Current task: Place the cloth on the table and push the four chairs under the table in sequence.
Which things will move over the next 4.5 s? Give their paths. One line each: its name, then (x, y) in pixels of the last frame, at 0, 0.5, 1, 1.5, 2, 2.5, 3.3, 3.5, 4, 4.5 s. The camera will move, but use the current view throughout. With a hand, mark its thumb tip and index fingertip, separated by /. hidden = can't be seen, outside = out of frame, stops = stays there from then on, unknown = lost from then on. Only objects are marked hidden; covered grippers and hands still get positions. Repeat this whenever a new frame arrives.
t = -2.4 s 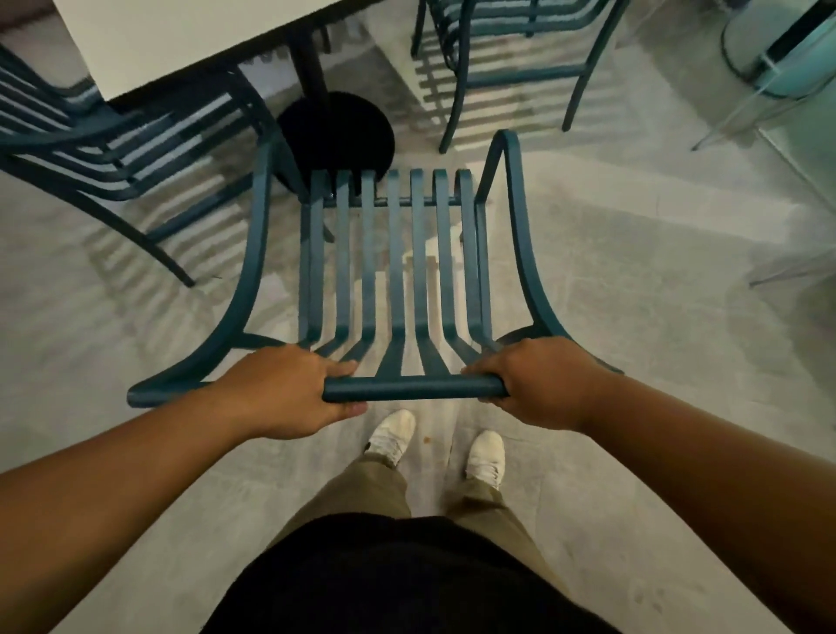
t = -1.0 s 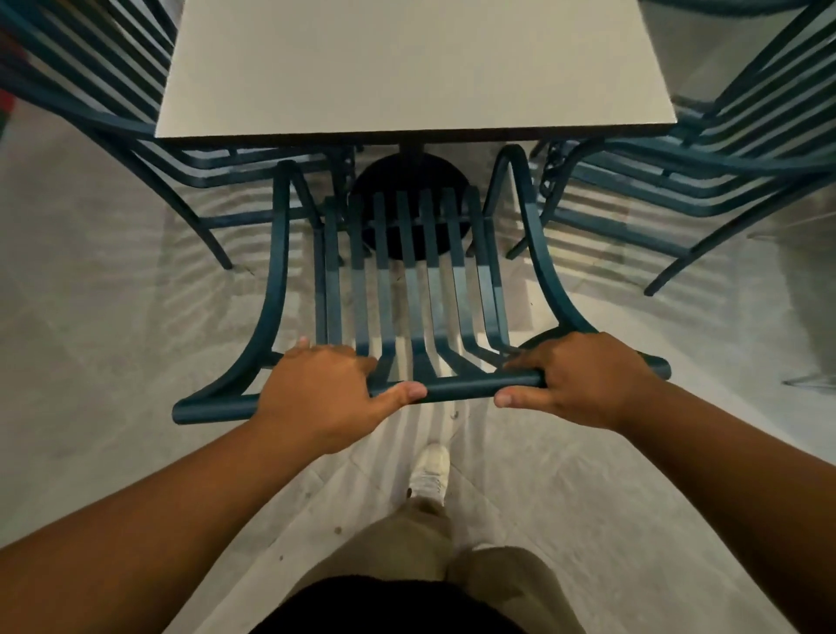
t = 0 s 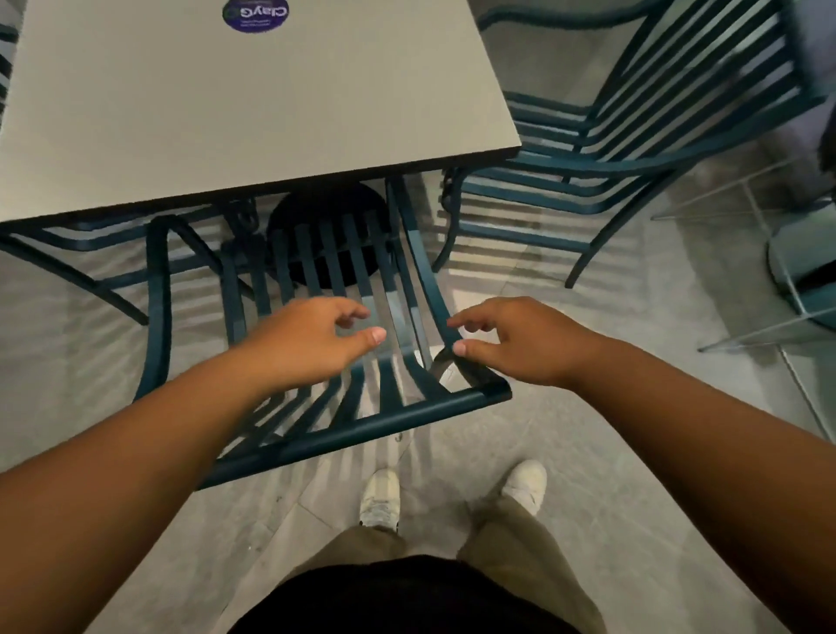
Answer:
teal slatted armchair: (581, 150) (581, 150) (581, 150) (581, 150) (581, 150) (565, 146) (557, 110) (560, 102) (566, 90) (546, 79)
left hand: (384, 328)/(371, 307) (655, 262)/(613, 241) (771, 168)/(726, 159) (806, 25)/(760, 37) outside/(766, 25) (798, 31)/(753, 38) outside outside outside/(708, 11) outside/(669, 10)
right hand: (453, 344)/(446, 318) (720, 297)/(697, 271) outside/(827, 154) outside outside outside outside outside outside outside

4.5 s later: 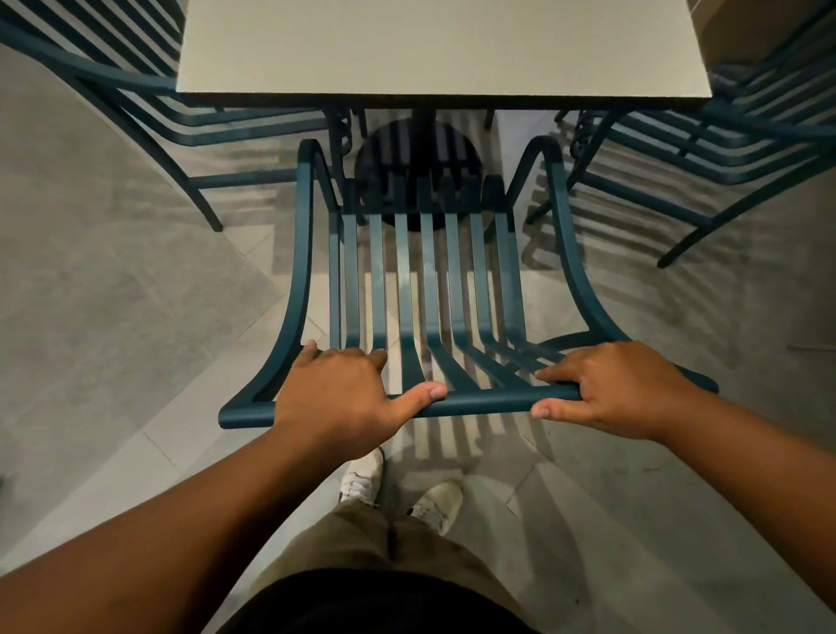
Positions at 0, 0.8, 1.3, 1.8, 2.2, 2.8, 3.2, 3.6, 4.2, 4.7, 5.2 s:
teal slatted armchair: (431, 290) (432, 247) (443, 249) (726, 108) stops
teal slatted armchair: (712, 144) (712, 144) (712, 144) (712, 144) (712, 144) (712, 144) (712, 144) (712, 144) (761, 88) (775, 61) (793, 38)
left hand: (435, 381)/(383, 373) (439, 300)/(389, 303) (438, 297)/(393, 276) (641, 246)/(639, 198) outside/(831, 155) outside outside outside outside outside outside
right hand: (537, 406)/(525, 370) (528, 324)/(540, 321) (530, 319)/(528, 303) (732, 235)/(733, 190) outside outside outside outside outside outside outside

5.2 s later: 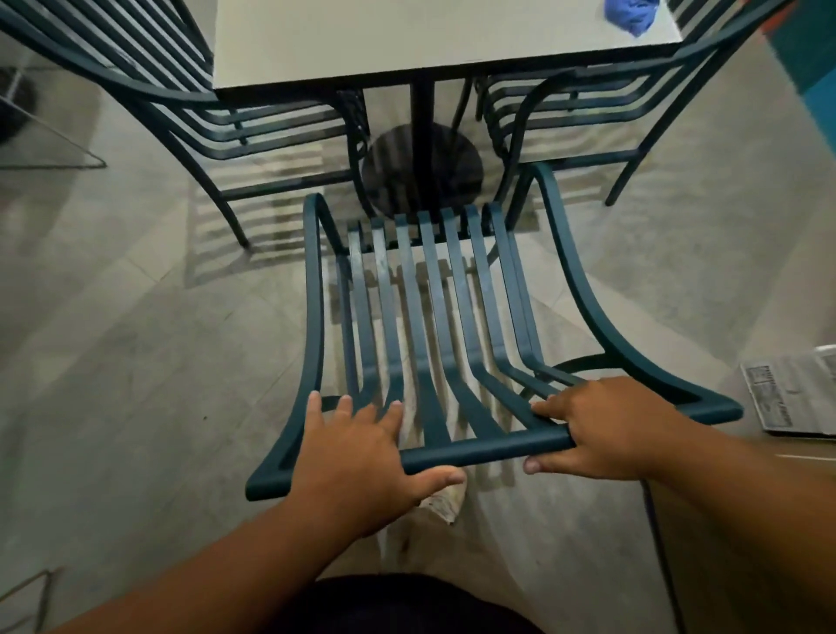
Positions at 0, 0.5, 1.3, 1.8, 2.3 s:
teal slatted armchair: (438, 327) (444, 298) (432, 219) (433, 197) (422, 190)
left hand: (457, 470)/(400, 393) (454, 418)/(391, 415) (431, 290)/(370, 309) (428, 270)/(377, 278) (413, 235)/(406, 268)
right hand: (525, 464)/(529, 415) (519, 419)/(530, 388) (490, 287)/(530, 289) (480, 269)/(526, 272) (487, 218)/(494, 216)

